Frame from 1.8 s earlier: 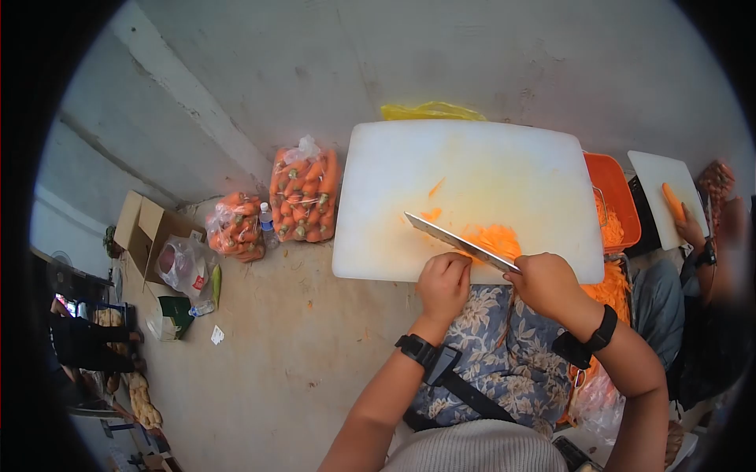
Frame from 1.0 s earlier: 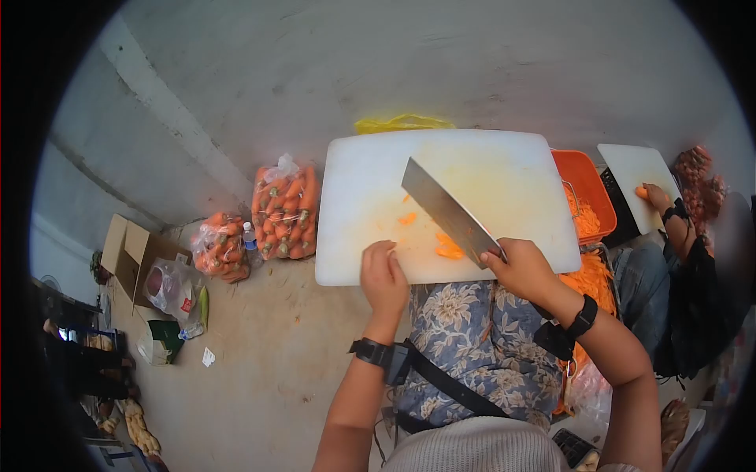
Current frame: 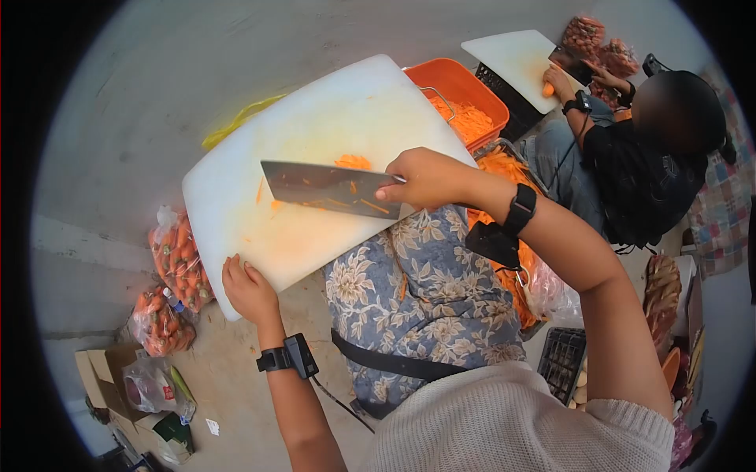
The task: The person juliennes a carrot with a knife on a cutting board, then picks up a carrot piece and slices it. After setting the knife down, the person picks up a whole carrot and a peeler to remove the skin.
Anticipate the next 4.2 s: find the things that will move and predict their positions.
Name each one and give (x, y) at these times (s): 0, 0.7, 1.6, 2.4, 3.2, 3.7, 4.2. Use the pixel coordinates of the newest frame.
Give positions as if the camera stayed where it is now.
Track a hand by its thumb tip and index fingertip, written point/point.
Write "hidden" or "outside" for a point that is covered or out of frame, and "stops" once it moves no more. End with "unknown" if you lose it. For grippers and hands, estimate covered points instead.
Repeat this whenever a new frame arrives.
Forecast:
steel cleaver with wooden handle: (335, 189) (285, 232) (370, 131) (382, 102) (338, 123) (448, 77) (305, 171)
left hand: (244, 266)/(234, 258) (252, 271)/(241, 262) (325, 221)/(310, 208) (325, 224)/(306, 213) (322, 232)/(303, 218) (323, 224)/(311, 215) (329, 224)/(313, 215)
right hand: (379, 193)/(400, 195) (344, 236)/(357, 234) (407, 145)/(424, 151) (412, 118)/(420, 129) (372, 136)/(385, 139) (462, 98)/(468, 106) (342, 177)/(360, 185)

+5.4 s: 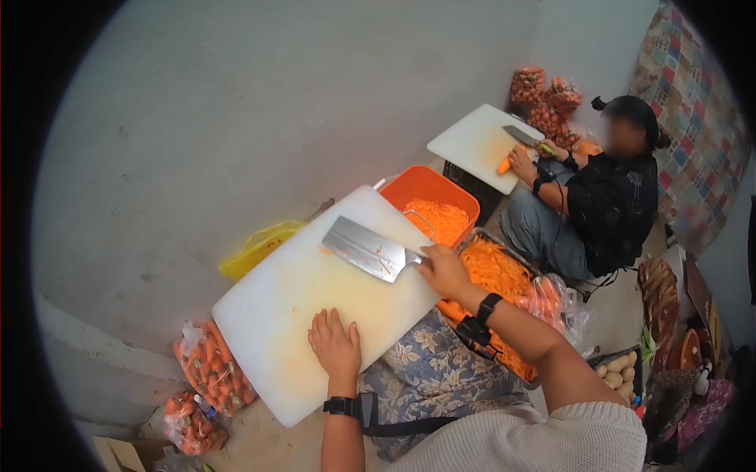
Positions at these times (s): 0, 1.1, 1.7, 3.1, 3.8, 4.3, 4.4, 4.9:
white Y-shaped peeler: (518, 344) (518, 344) (518, 344) (523, 336) (566, 319) (483, 288) (463, 295) (460, 287)
left hand: (351, 328)/(332, 312) (354, 320)/(340, 303) (352, 327)/(328, 306) (436, 407)/(446, 401) (422, 400)/(433, 394) stops
right hand: (419, 266)/(422, 249) (487, 388)/(489, 384) (534, 357)/(529, 356) (522, 349)/(521, 347) (561, 330)/(558, 326) (494, 297)/(495, 296) (473, 299)/(472, 298) (467, 300)/(467, 291)

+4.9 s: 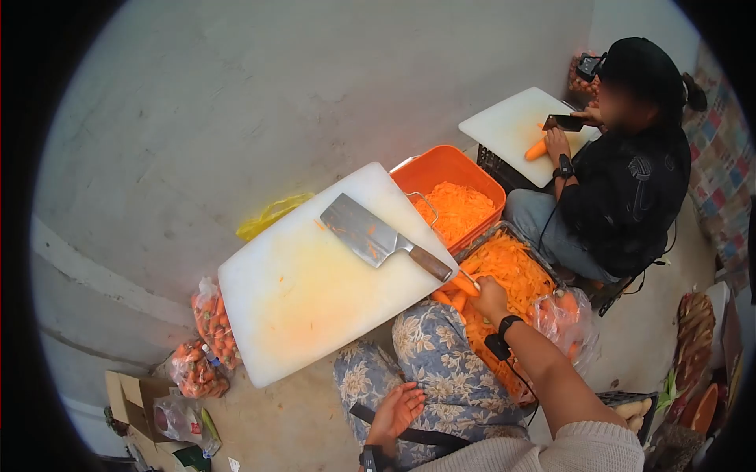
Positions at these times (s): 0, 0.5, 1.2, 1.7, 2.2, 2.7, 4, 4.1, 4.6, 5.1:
white Y-shaped peeler: (470, 281) (541, 330) (525, 384) (488, 399) (471, 411) (473, 406) (487, 369) (485, 369) (454, 420) (477, 397)
large whole carrot: (462, 282) (526, 322) (491, 370) (488, 364) (485, 367) (481, 377) (471, 374) (471, 373) (473, 372) (484, 374)
left hand: (398, 388)/(412, 385) (494, 347)/(493, 324) (461, 378)/(492, 363) (458, 372)/(480, 352) (449, 373)/(479, 358) (453, 381)/(485, 365) (447, 377)/(471, 358) (446, 376)/(470, 357) (443, 376)/(466, 356) (453, 383)/(474, 361)
right hand: (476, 296)/(478, 286) (517, 337)/(519, 332) (526, 404)/(530, 388) (503, 411)/(506, 399) (492, 419)/(494, 407) (492, 410)/(496, 401) (496, 390)/(502, 381) (495, 389)/(502, 381) (473, 426)/(482, 414) (496, 402)/(501, 397)

